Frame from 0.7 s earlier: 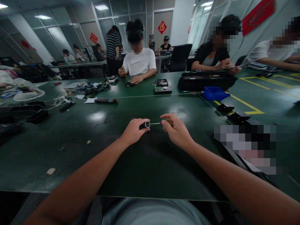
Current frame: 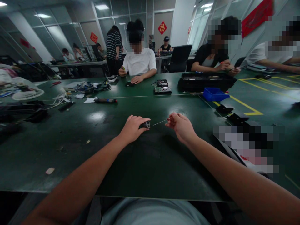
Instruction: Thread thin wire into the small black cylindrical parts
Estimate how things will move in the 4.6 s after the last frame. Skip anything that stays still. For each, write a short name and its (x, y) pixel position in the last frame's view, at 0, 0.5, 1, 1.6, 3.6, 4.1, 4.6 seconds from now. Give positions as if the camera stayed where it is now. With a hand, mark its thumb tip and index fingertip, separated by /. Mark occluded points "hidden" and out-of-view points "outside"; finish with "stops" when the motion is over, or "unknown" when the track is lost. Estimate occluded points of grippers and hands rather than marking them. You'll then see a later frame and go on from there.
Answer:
black cylinder with silver rim: (145, 125) (142, 121) (151, 130) (151, 132) hidden hidden hidden
left hand: (148, 128)/(150, 120) (147, 124)/(147, 116) (158, 134)/(158, 130) (157, 137)/(157, 133) unknown

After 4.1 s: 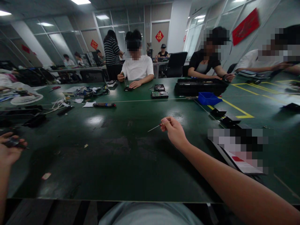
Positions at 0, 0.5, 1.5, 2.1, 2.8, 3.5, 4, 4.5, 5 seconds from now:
right hand: (163, 118)/(162, 123) (163, 119)/(161, 123) (161, 120)/(160, 122) (162, 120)/(161, 123) (161, 120)/(160, 122) (156, 125)/(158, 128) (161, 120)/(156, 127) (159, 125)/(155, 119) (156, 127)/(154, 121)

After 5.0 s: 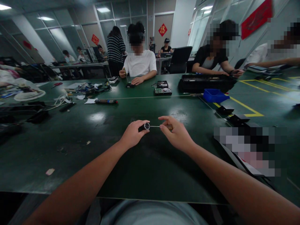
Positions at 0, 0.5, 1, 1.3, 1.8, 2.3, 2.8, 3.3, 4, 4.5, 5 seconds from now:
thin metal tool with red handle: (159, 126) (160, 126) (162, 123) (164, 122) (164, 122) (163, 122) (163, 123) (162, 125) (161, 126) (162, 123) (163, 125)
right hand: (161, 125)/(158, 119) (163, 122)/(161, 119) (166, 119)/(164, 118) (170, 114)/(166, 119) (169, 114)/(166, 118) (168, 116)/(165, 118) (167, 117)/(165, 119) (163, 119)/(168, 129) (164, 120)/(161, 125) (165, 120)/(163, 119) (169, 114)/(167, 120)

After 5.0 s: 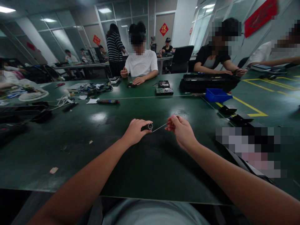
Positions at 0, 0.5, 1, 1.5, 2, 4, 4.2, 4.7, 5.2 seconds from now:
black cylinder with silver rim: (148, 127) (147, 127) (143, 120) (146, 131) (146, 130) hidden hidden hidden hidden
black cylinder with silver rim: hidden hidden hidden hidden hidden (33, 135) (32, 134) (36, 132) (59, 118)
left hand: (151, 130)/(153, 123) (151, 131)/(152, 123) (148, 123)/(147, 117) (151, 132)/(152, 130) (152, 132)/(151, 131) (32, 129)/(29, 128) (33, 132)/(32, 129) (39, 129)/(36, 126) (62, 115)/(61, 109)
right hand: (171, 114)/(169, 119) (171, 114)/(168, 119) (170, 115)/(168, 119) (170, 115)/(167, 120) (170, 115)/(167, 119) (167, 117)/(165, 122) stops

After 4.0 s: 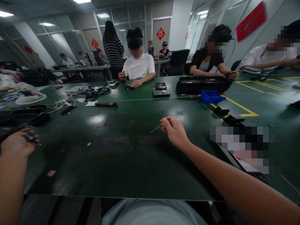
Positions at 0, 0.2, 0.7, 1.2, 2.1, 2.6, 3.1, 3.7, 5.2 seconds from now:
black cylinder with silver rim: (30, 138) (30, 137) (34, 135) (57, 121) (145, 128) stops
left hand: (30, 132)/(27, 131) (30, 135)/(30, 132) (37, 133)/(34, 129) (61, 118)/(60, 112) (147, 133)/(150, 120) (148, 133)/(149, 124) stops
right hand: (163, 118)/(161, 123) (163, 119)/(161, 123) (162, 119)/(161, 124) (162, 119)/(160, 124) (160, 120)/(159, 125) (164, 119)/(161, 120) (161, 119)/(167, 131) (160, 122)/(158, 125) (166, 115)/(165, 121)

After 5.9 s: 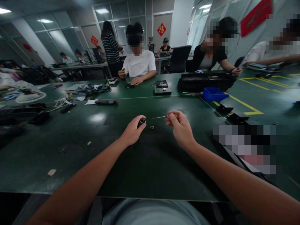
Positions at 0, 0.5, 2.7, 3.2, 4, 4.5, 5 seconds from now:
black cylinder with silver rim: (141, 122) (149, 126) hidden hidden hidden hidden hidden
black cylinder with silver rim: hidden hidden hidden (24, 139) (90, 114) (150, 125) (146, 127)
left hand: (145, 124)/(146, 118) (153, 128)/(153, 125) unknown

